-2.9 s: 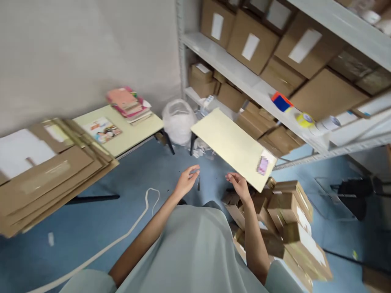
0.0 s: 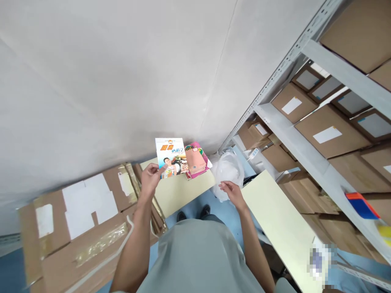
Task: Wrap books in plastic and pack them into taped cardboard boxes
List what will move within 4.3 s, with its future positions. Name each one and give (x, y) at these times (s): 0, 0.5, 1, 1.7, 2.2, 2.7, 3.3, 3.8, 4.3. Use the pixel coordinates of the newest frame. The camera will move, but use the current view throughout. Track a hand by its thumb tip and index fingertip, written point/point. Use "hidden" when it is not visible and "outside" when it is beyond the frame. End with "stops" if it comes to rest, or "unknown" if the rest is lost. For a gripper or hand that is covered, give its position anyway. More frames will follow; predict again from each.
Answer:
small book with illustrated white cover: (172, 157) (247, 181) (289, 204) (313, 204) (318, 208) (323, 209) (316, 207) stops
left hand: (168, 164)/(159, 170) (243, 184)/(230, 186) (289, 207)/(275, 202) (325, 207)/(308, 204) (317, 220)/(314, 218) (324, 205)/(311, 201) (323, 208)/(309, 203) (322, 221)/(316, 212) (321, 206)/(307, 197)
right hand: (222, 183)/(220, 184) (257, 197)/(254, 195) (301, 223)/(292, 222) (324, 219)/(313, 218) (324, 211)/(313, 212) (341, 219)/(325, 215) (335, 217)/(321, 210) (335, 215)/(318, 209) (341, 219)/(325, 212)

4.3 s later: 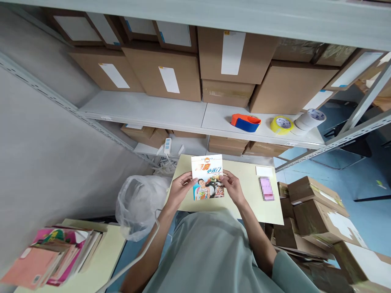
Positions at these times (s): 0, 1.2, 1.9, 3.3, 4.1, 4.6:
small book with illustrated white cover: (208, 177) (209, 179) (205, 179) (203, 175) (198, 179) (196, 189)
left hand: (199, 179)/(197, 172) (195, 179)/(196, 176) (196, 176)/(193, 182) (196, 176)/(194, 172) (190, 184)/(189, 182) (191, 186)/(190, 187)
right hand: (220, 175)/(217, 172) (226, 174)/(222, 173) (220, 176)/(223, 186) (211, 178)/(213, 176) (206, 177)/(207, 177) (198, 190)/(202, 190)

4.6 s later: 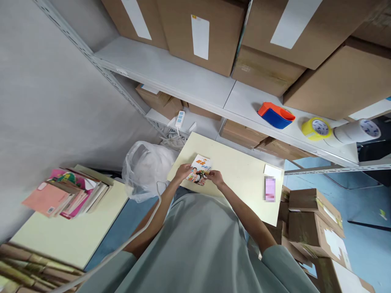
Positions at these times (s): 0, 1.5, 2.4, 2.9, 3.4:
small book with illustrated white cover: (200, 170) (192, 150) stops
large white plastic bag of wrapping sheets: (147, 170) (147, 170) (151, 168) (155, 170) (151, 168)
left hand: (196, 166)/(194, 167) (149, 173)/(150, 168) (142, 160)/(139, 160) (141, 157)/(141, 161) (139, 159)/(135, 159)
right hand: (202, 172)/(206, 173) (156, 172)/(158, 167) (154, 150)/(158, 147) (163, 146)/(170, 147) (158, 156)/(162, 152)

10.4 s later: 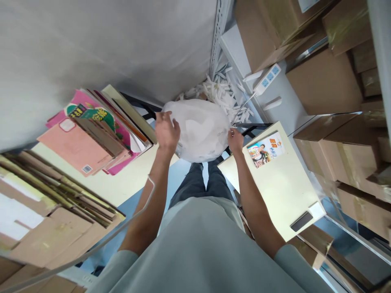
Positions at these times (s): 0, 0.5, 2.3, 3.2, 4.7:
translucent plastic wrapping sheet: hidden hidden (255, 152) (308, 200) (279, 187)
left hand: (178, 121)/(173, 114) (208, 152)/(209, 145) (240, 159)/(236, 145) (319, 193)/(304, 181) (286, 181)/(285, 179)
right hand: (229, 130)/(228, 129) (228, 137)/(229, 134) (283, 164)/(274, 157) (329, 226)/(306, 217) (298, 216)/(295, 211)

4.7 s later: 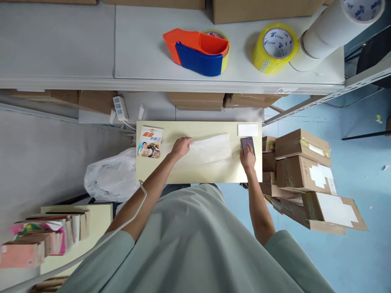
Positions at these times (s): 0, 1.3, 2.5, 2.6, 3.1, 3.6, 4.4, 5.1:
small book with illustrated white cover: (150, 142) (150, 142) (150, 142) (150, 142) (150, 142) (151, 143) (208, 150) (208, 152)
left hand: (190, 144)/(195, 141) (186, 155)/(181, 144) (189, 153)/(185, 143) (189, 153)/(185, 143) (176, 146)/(173, 138) (152, 147)/(142, 146) (203, 153)/(200, 156) (200, 156)/(199, 156)
right hand: (242, 150)/(241, 149) (187, 155)/(189, 143) (192, 152)/(195, 142) (196, 153)/(201, 143) (208, 157)/(214, 146) (200, 162)/(204, 151) (213, 156)/(216, 158) (215, 157)/(218, 158)

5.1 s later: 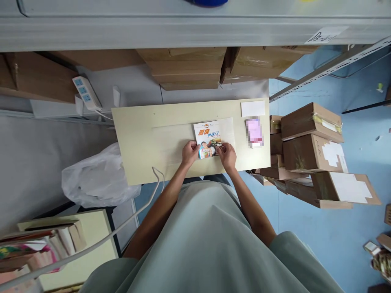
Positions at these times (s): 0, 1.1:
right hand: (217, 145)/(220, 146) (207, 150)/(206, 152)

